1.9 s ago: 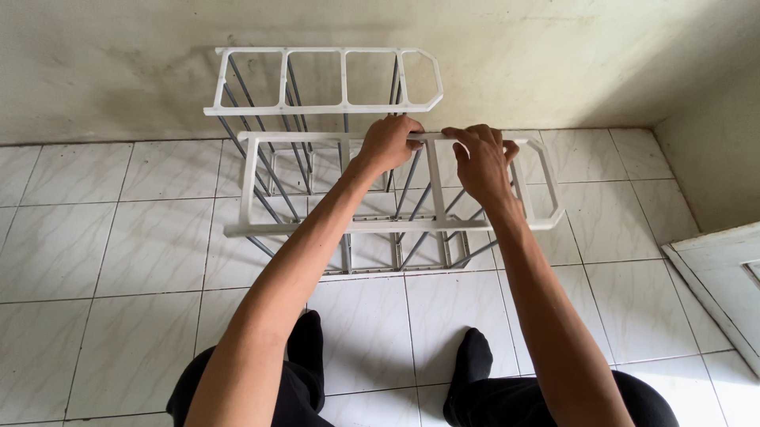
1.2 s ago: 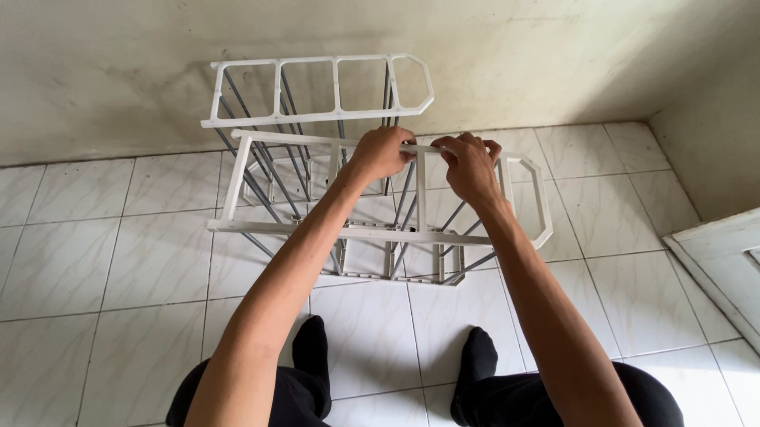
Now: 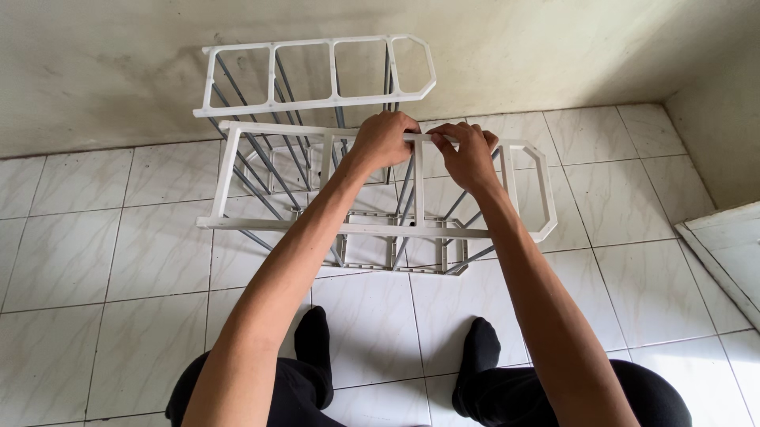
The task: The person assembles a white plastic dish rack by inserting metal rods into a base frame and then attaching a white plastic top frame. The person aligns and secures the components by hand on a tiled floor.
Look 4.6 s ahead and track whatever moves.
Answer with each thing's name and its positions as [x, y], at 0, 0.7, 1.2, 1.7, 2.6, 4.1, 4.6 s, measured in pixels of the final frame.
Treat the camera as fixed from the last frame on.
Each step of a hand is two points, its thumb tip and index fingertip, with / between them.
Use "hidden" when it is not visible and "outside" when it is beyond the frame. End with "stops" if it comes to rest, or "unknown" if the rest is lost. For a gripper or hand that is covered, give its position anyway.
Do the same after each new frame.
white plastic ladder-shaped rack frame: [382, 181] [382, 176] [379, 174] [395, 173] [403, 180] [395, 183] [395, 182]
left hand: [403, 149]/[417, 139] [405, 145]/[405, 135] [411, 130]/[406, 137] [418, 124]/[415, 127] [417, 137]/[424, 136] stops
right hand: [433, 137]/[430, 137] [437, 136]/[431, 127] [414, 168]/[416, 169] [430, 157]/[426, 163] [453, 151]/[451, 156] [423, 155]/[432, 146] [426, 157]/[436, 149]

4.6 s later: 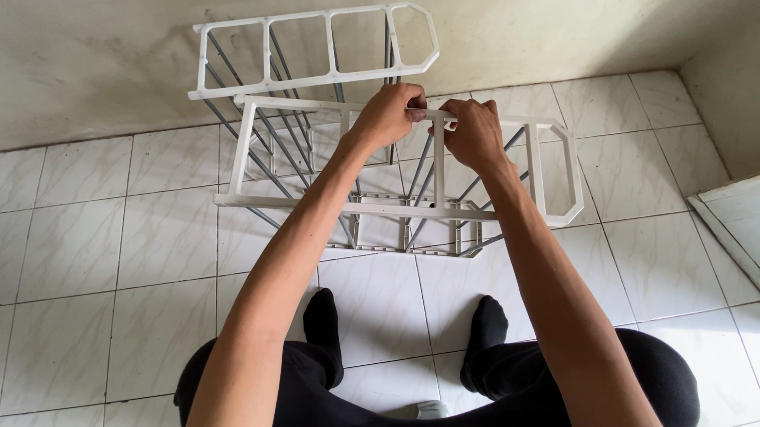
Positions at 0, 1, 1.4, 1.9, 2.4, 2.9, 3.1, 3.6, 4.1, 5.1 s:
right hand: [430, 133]/[441, 123] [450, 154]/[455, 148] [437, 132]/[434, 120] [437, 137]/[436, 120] [433, 136]/[428, 123] [435, 137]/[431, 126] [435, 137]/[430, 126] [433, 139]/[427, 126] stops

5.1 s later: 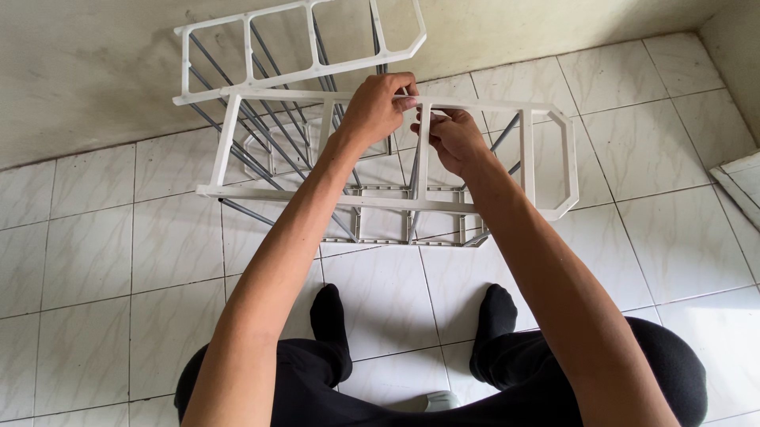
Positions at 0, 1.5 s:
right hand: [427, 127]/[424, 107] [442, 173]/[420, 157]

